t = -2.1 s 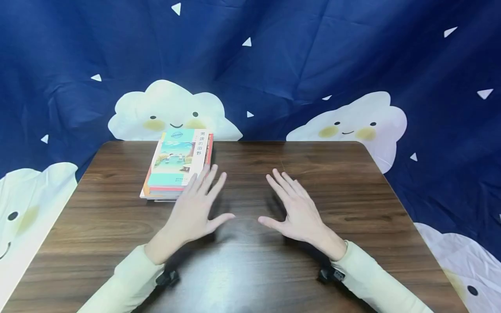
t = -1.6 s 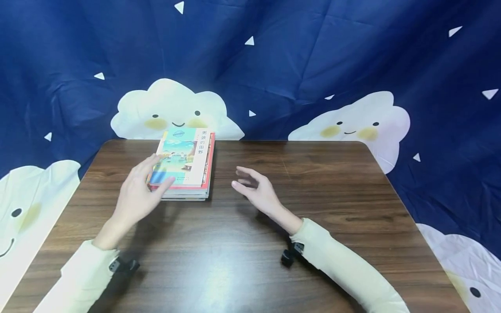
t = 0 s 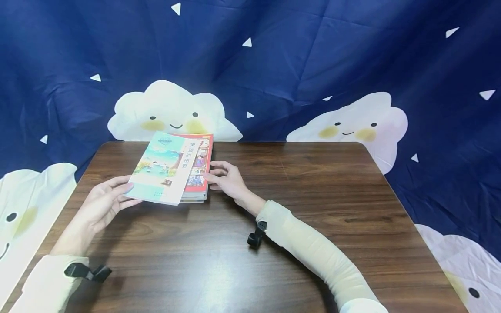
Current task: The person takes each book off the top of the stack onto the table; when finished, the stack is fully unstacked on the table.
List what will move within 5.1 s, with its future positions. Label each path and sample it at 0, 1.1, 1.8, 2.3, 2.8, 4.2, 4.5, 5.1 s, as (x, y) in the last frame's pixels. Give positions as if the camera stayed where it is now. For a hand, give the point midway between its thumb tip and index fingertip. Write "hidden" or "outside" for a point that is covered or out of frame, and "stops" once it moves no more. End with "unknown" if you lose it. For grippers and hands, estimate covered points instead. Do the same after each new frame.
light blue and white landscape book: (165, 167) (116, 165) stops
red book with comic panels: (196, 163) (196, 163) (196, 163) (180, 165) (175, 166) hidden hidden (108, 233)
left hand: (141, 181) (101, 174) (125, 167) (166, 168) (159, 174) unknown

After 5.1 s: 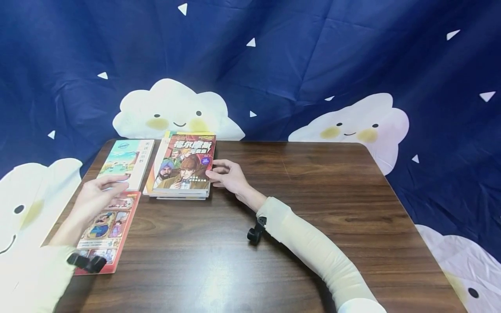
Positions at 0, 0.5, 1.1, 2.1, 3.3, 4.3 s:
Sherlock Holmes book: (186, 161) (186, 161) (186, 161) (208, 194) (158, 240) (156, 240)
left hand: (135, 181) (160, 172) stops
right hand: (214, 167) (215, 167) (217, 153) (240, 182) (191, 224) (214, 161)

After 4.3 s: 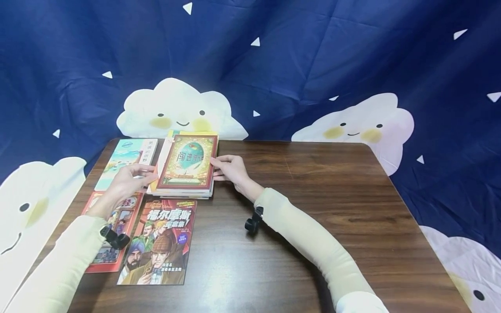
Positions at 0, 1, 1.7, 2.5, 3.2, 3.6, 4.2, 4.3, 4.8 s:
maroon and gold book with teal oval: (189, 161) (216, 163) (244, 163) (237, 159) stops
white book with orange cat: hidden (180, 164) (180, 164) (180, 164) (180, 164) (183, 164) (212, 169) (220, 171) (243, 210)
right hand: (217, 160) (245, 161) (269, 156) (262, 155) (224, 159) (218, 158) (247, 159) (254, 161) (273, 195)

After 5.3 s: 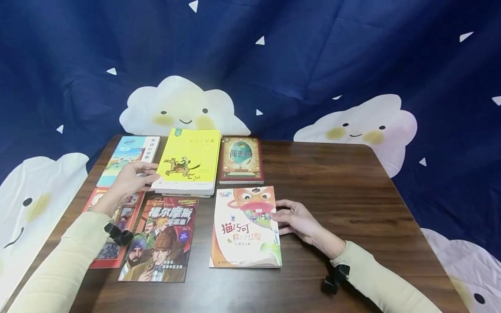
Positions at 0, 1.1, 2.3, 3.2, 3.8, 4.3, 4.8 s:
yellow book with horse cartoon: (188, 158) (188, 158) (244, 160) (300, 165) stops
right hand: (276, 211) (220, 166) (272, 164) (328, 167) (318, 164) (250, 168) (219, 168)

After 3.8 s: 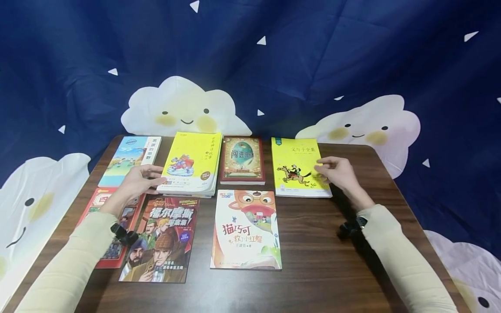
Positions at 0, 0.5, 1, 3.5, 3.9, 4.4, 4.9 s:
yellow book with red and blue figure: (190, 162) (190, 162) (190, 162) hidden (319, 250) stops
right hand: (320, 165) (251, 169) (220, 168) unknown

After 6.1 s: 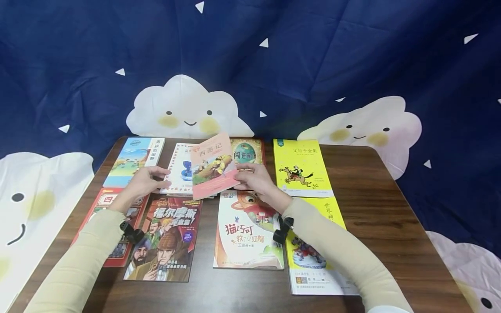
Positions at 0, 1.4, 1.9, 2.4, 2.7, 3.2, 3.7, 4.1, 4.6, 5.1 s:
pink illustrated book: (214, 165) (352, 162) (350, 164) stops
white book with blue butterfly: (182, 167) (182, 167) (182, 167) (182, 167) (182, 167) (182, 167) (182, 167) (193, 168) (195, 167) (219, 164)
right hand: (240, 172) (383, 176) unknown

